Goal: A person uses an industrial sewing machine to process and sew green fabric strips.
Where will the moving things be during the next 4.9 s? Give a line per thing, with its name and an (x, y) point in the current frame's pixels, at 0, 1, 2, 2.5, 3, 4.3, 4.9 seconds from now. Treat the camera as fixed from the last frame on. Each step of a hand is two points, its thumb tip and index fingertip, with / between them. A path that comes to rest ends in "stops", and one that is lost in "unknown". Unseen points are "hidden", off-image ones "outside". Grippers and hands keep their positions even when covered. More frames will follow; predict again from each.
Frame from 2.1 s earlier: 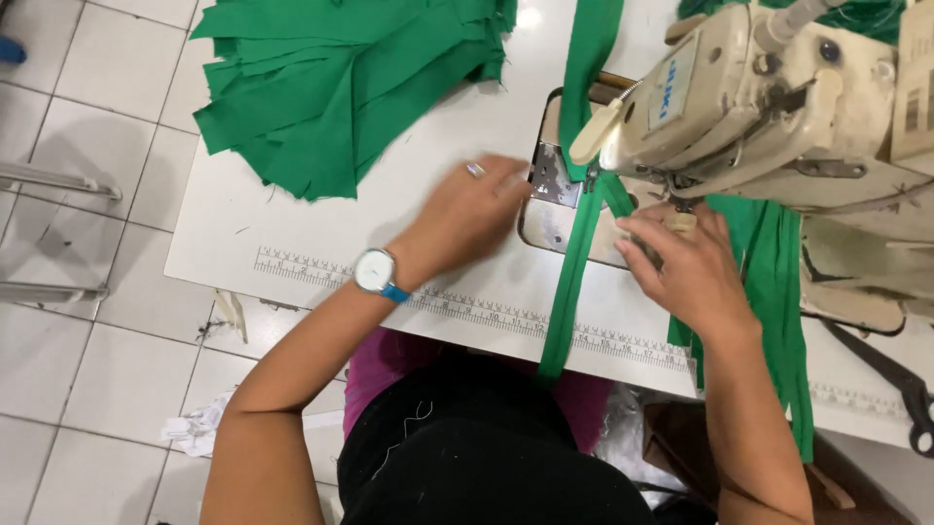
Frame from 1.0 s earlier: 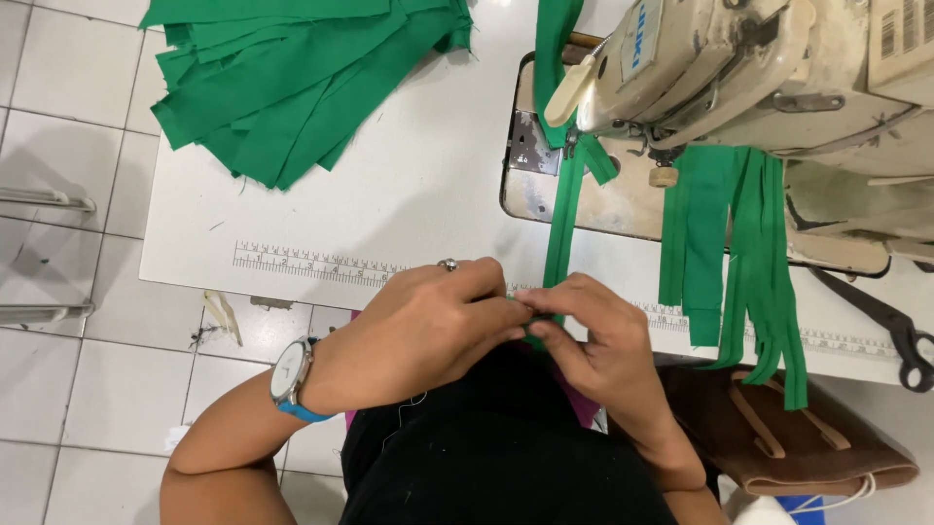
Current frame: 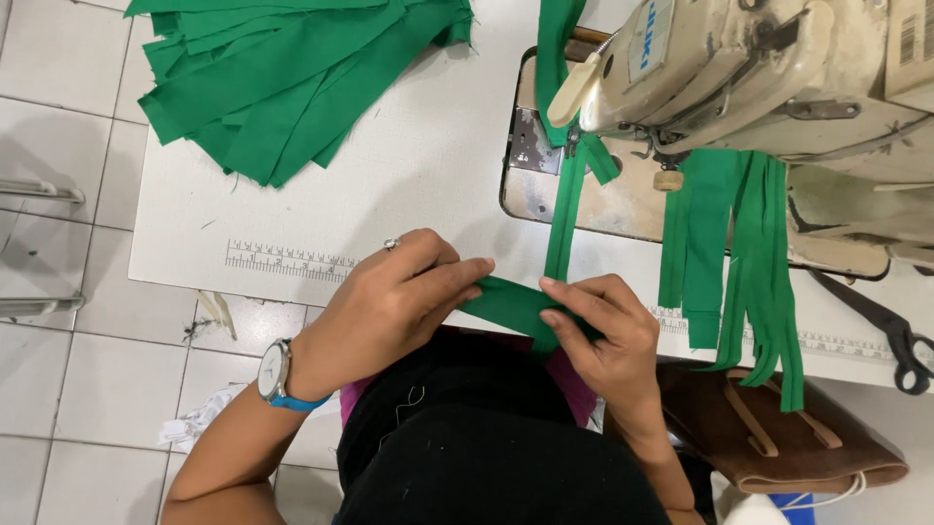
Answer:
green fabric strip: (528, 311) (508, 334) (519, 328) (527, 333) (525, 333) (537, 284) (535, 249)
green fabric strip: (368, 82) (364, 76) (418, 137) (457, 130) (381, 51) (321, 165) (321, 165)
left hand: (473, 290)/(490, 260) (343, 175)/(343, 170) (390, 188)/(389, 156) (445, 216)/(435, 162) (187, 4)/(239, 47) (510, 244)/(519, 239) (521, 168)/(531, 170)
right hand: (544, 309)/(549, 280) (534, 331)/(527, 313) (539, 325)/(533, 318) (550, 332)/(544, 325) (550, 337)/(547, 322) (553, 291)/(551, 281) (544, 257)/(548, 237)

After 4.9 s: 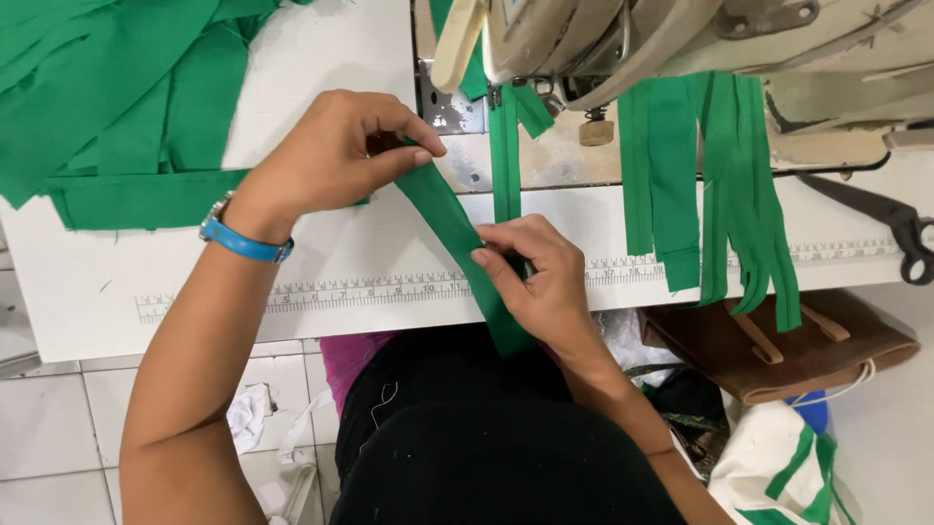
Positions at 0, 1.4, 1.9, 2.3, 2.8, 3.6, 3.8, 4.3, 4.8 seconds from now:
green zipper: (506, 197) (506, 197) (517, 224) (517, 225) (516, 221) stops
green fabric strip: (464, 245) (489, 226) (484, 223) (485, 218) (481, 221) (487, 216) (482, 218) (500, 208) (484, 215)
left hand: (426, 154)/(439, 153) (445, 125)/(456, 150) (492, 129)/(478, 128) (489, 130)/(483, 123) (493, 116)/(478, 123) (497, 111)/(469, 139) (494, 114)/(465, 140) (497, 163)/(516, 162) (505, 156)/(497, 159)
right hand: (477, 252)/(478, 227) (487, 225)/(482, 214) (535, 138)/(498, 128) (529, 137)/(493, 118) (532, 143)/(497, 114) (892, 129)/(898, 114) (760, 165)/(748, 175) (520, 240)/(532, 234) (500, 240)/(509, 224)

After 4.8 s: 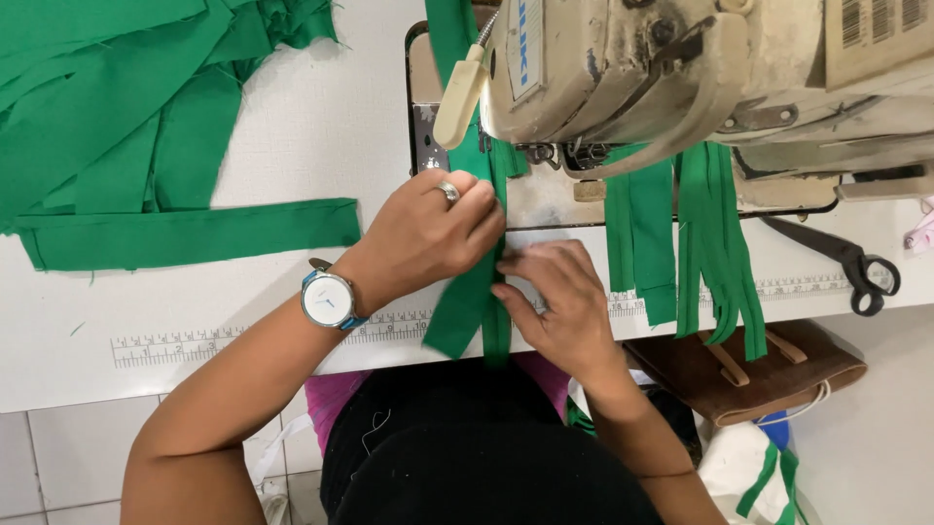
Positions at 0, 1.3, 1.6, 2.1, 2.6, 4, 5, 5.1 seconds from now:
green zipper: (499, 255) (504, 257) (507, 256) (506, 244) (501, 228) (503, 193) (505, 175) (504, 169)
green fabric strip: (474, 262) (486, 214) (490, 209) (482, 164) (481, 154) (479, 132) (475, 127) (475, 125)
left hand: (495, 207)/(487, 208) (484, 171)/(483, 174) (501, 184)/(502, 186) (497, 204)/(486, 205) (494, 173)/(493, 173) (498, 177)/(484, 187) (495, 187)/(483, 193) (494, 184)/(483, 189)
right hand: (490, 286)/(499, 271) (503, 251)/(511, 243) (496, 261)/(503, 238) (500, 270)/(503, 255) (494, 254)/(499, 231) (496, 242)/(507, 235) stops

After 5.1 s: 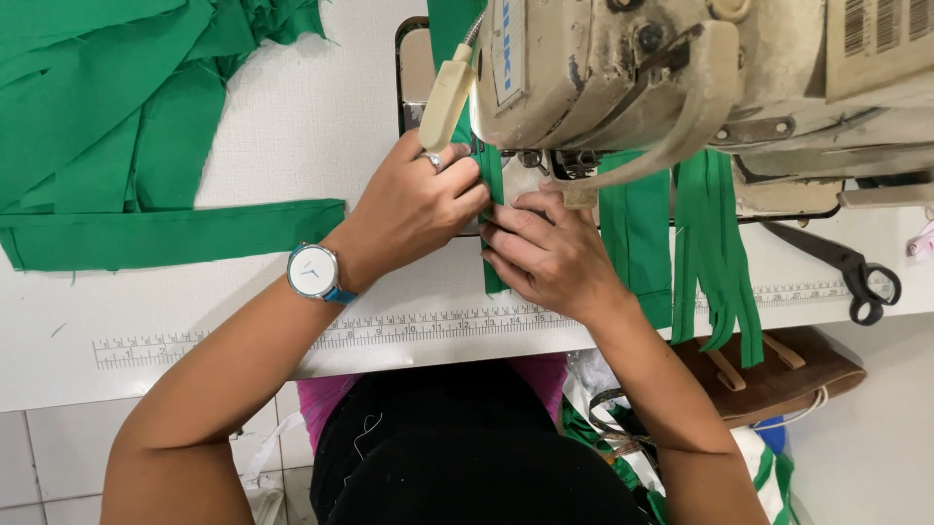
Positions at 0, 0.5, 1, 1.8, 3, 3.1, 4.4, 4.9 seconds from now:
green zipper: (492, 172) (492, 161) (492, 164) (490, 165) (490, 163) (488, 162) (460, 148) (429, 52)
green fabric strip: (463, 125) (461, 126) (462, 131) (460, 131) (451, 50) (445, 42) (405, 36) outside
left hand: (482, 187)/(471, 192) (476, 179)/(491, 187) (475, 187)/(478, 201) (489, 197)/(474, 204) (461, 173)/(465, 168) (461, 171)/(463, 166) (459, 162)/(445, 132) (470, 169)/(451, 112)
right hand: (484, 244)/(488, 241) (480, 247)/(479, 236) (485, 253)/(482, 244) (480, 265)/(483, 256) (483, 237)/(481, 209) (499, 252)/(500, 217) unknown

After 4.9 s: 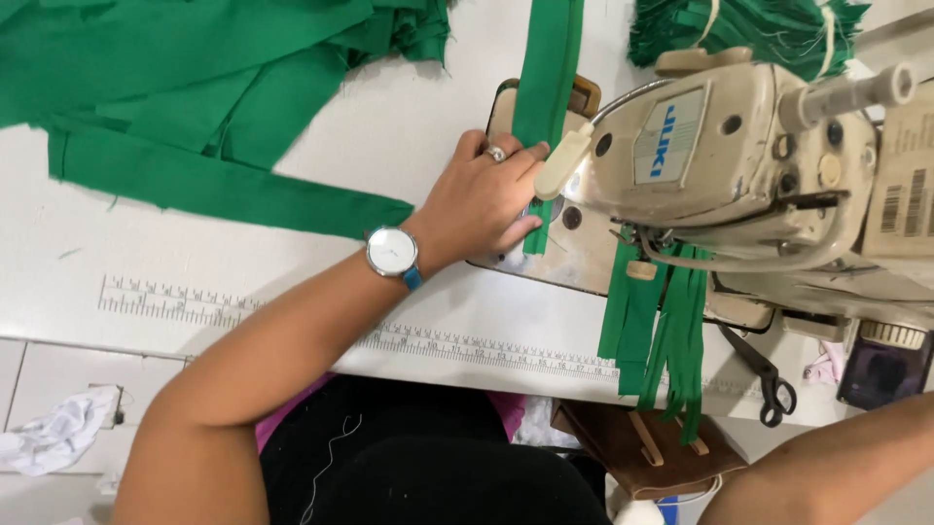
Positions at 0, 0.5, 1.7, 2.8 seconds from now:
green zipper: (558, 124) (549, 113) (589, 109) hidden
green fabric strip: (541, 73) (532, 57) (570, 99) hidden
green zipper: hidden hidden (705, 338) (539, 341)
left hand: (536, 221)/(538, 171) (534, 210)/(531, 167) (468, 249)/(470, 206) (527, 358)/(539, 348)

